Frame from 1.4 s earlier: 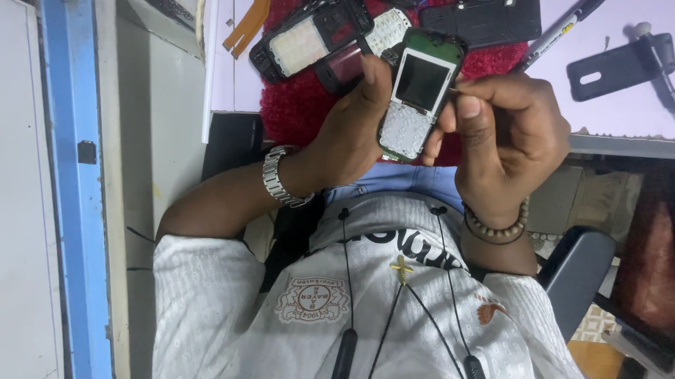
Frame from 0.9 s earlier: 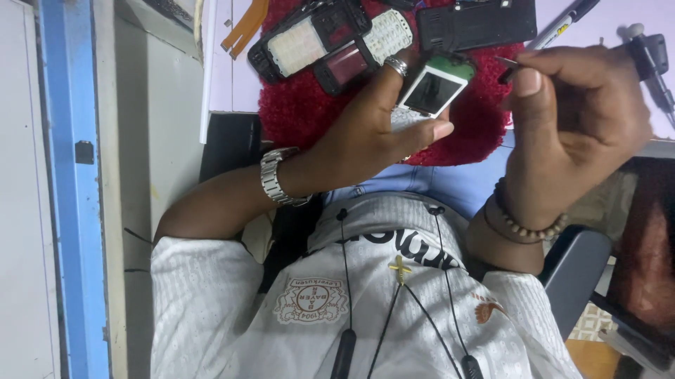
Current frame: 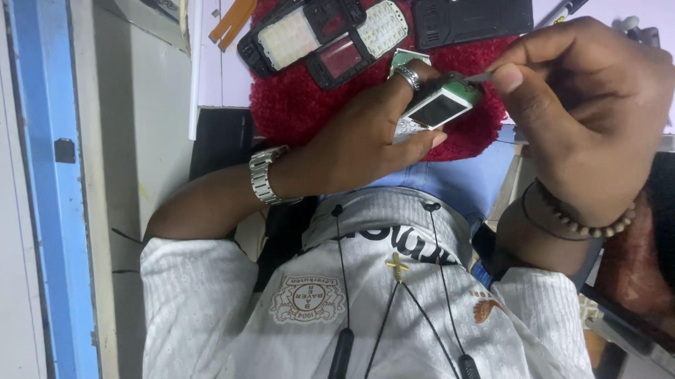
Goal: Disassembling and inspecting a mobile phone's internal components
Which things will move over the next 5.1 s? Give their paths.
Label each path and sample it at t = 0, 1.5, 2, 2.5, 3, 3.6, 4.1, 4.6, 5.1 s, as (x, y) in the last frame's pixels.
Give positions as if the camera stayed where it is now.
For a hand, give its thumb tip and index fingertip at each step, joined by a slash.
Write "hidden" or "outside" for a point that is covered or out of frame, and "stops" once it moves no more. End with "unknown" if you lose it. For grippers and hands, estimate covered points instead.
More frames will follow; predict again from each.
green phone circuit board with screen, keypad and white label: (437, 111) (436, 101) (422, 81) (419, 76) (417, 75) (425, 90) (425, 93) (452, 107) (430, 140)
black plastic phone back frame: (472, 97) (471, 94) (456, 86) (452, 81) (450, 80) (463, 94) (465, 96) (465, 96) (449, 108)
small metal scalpel blade: (480, 77) (481, 50) (514, 1) (514, 26) hidden hidden hidden (522, 26) (522, 26)
left hand: (443, 136)/(446, 81) (449, 142)/(451, 67) (437, 122)/(437, 44) (436, 121)/(431, 41) (434, 119)/(427, 38) (436, 125)/(447, 42) (435, 125)/(447, 44) (427, 104)/(461, 79) (468, 133)/(466, 126)
right hand: (501, 57)/(505, 69) (503, 37)/(507, 41) (538, 18)/outside (531, 14)/(518, 29) (532, 37)/(510, 17) (533, 23)/outside (533, 16)/outside (499, 115)/(506, 83) (486, 130)/(499, 135)

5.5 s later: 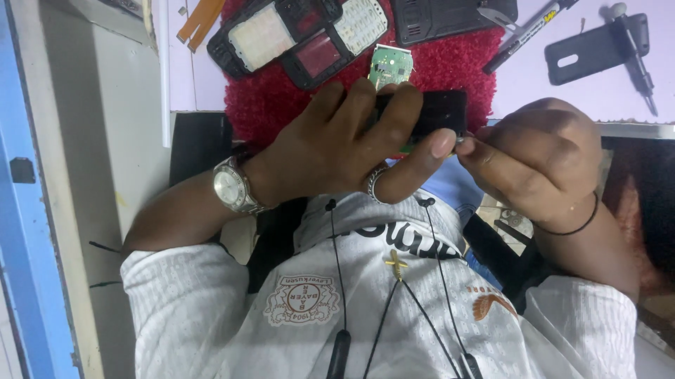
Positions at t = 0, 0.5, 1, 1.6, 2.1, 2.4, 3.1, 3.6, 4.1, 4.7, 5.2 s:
green phone circuit board with screen, keypad and white label: (406, 148) (421, 145) (412, 163) (406, 174) (403, 175) (417, 159) (470, 104) (446, 100) (445, 102) (447, 102) (450, 105)
black plastic phone back frame: (427, 113) (439, 109) (413, 108) (411, 94) (409, 96) (410, 98) (411, 81) (381, 64) (380, 73) (382, 74) (375, 56)
left hand: (443, 131)/(438, 140) (412, 82)/(433, 86) (378, 166)/(416, 47) (415, 186)/(417, 39) (414, 192)/(414, 39) (411, 199)/(419, 42) (416, 137)/(424, 66) (418, 149)/(391, 25) (417, 147)/(383, 40) (417, 145)/(382, 47) (416, 152)/(385, 34)
right hand: (466, 144)/(467, 144) (454, 150)/(457, 152) (457, 197)/(454, 189) (442, 199)/(453, 190) (438, 214)/(451, 193) (473, 168)/(491, 156) (529, 90)/(544, 72) (493, 109)/(523, 76) (494, 113)/(528, 79) (476, 120)/(525, 85) (497, 123)/(518, 83)

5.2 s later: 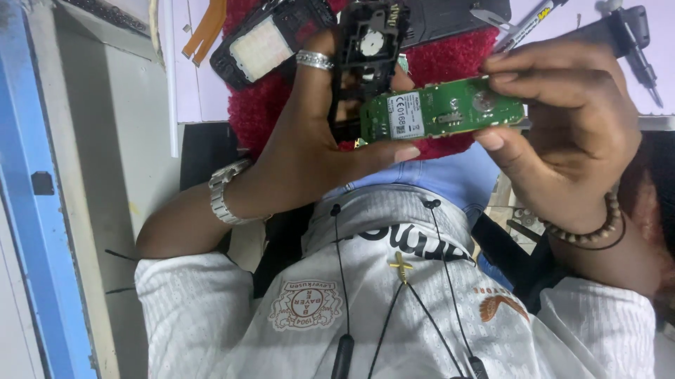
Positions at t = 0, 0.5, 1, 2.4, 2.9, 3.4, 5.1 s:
green phone circuit board with screen, keypad and white label: (442, 109) (441, 112) (440, 116) (473, 105) (467, 107) (466, 103) (467, 94)
black plastic phone back frame: (366, 65) (384, 77) (388, 85) (406, 175) (403, 178) (396, 168) hidden
left hand: (411, 156)/(374, 44) (383, 95)/(385, 80) (391, 109)/(399, 66) (401, 150)/(407, 121) (394, 140)/(409, 124) (400, 142)/(400, 105) (365, 98)/(344, 73)
right hand: (489, 124)/(508, 85) (500, 97)/(504, 92) (506, 96)/(506, 89) (522, 114)/(525, 73) (512, 116)/(520, 78) (513, 115)/(519, 77) (525, 89)/(496, 97)

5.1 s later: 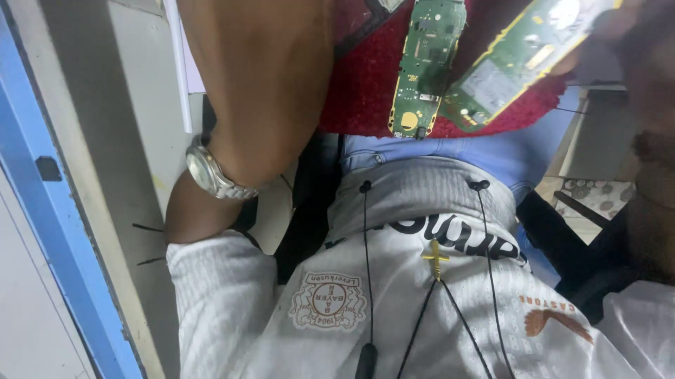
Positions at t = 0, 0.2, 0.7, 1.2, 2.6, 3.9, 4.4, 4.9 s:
green phone circuit board with screen, keypad and white label: (524, 59) (515, 62) (501, 60) (503, 52) (495, 68) (497, 83) (493, 74) (493, 73)
green phone circuit board with exposed chips: (425, 65) (425, 65) (437, 21) (445, 31) (438, 42) (427, 44) (437, 46) (439, 46)
left hand: (387, 82)/(363, 48) (420, 147)/(414, 73) (433, 122)/(432, 88) (435, 144)/(428, 93) (436, 142)/(417, 91) stops
right hand: (603, 51)/(562, 63) (564, 45)/(565, 45) (567, 17)/(542, 44) (553, 4)/outside (546, 19)/(510, 19) (548, 39)/(523, 35) (543, 25)/(508, 27) (543, 23)/(506, 24)

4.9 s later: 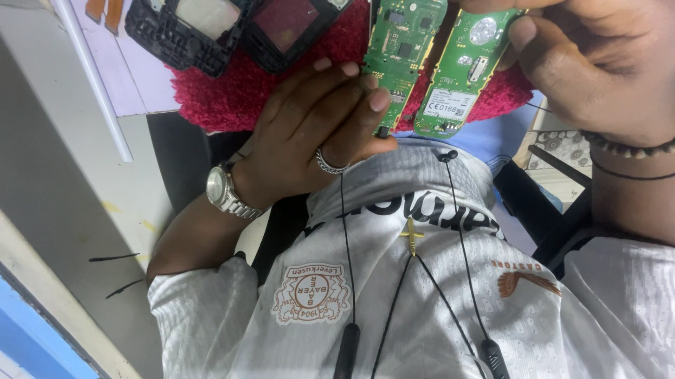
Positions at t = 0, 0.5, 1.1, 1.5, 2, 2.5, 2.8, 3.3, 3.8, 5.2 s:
left hand: (405, 145)/(379, 102) (406, 145)/(381, 102) (407, 141)/(382, 102) (405, 141)/(381, 102) (403, 150)/(377, 100) (398, 133)/(378, 101) (398, 132)/(378, 101) (400, 139)/(379, 105) stops

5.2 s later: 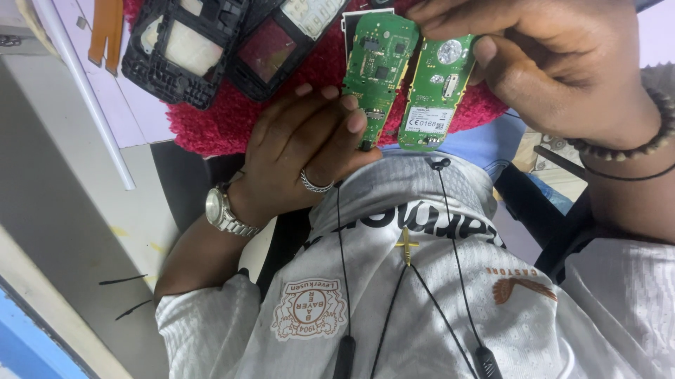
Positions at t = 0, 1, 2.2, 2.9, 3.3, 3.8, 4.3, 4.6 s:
left hand: (384, 152)/(358, 121) (385, 164)/(357, 124) (369, 150)/(361, 120) (357, 136)/(351, 128) (358, 135)/(351, 128) (353, 145)/(342, 137) (357, 146)/(348, 129) (372, 154)/(343, 146)

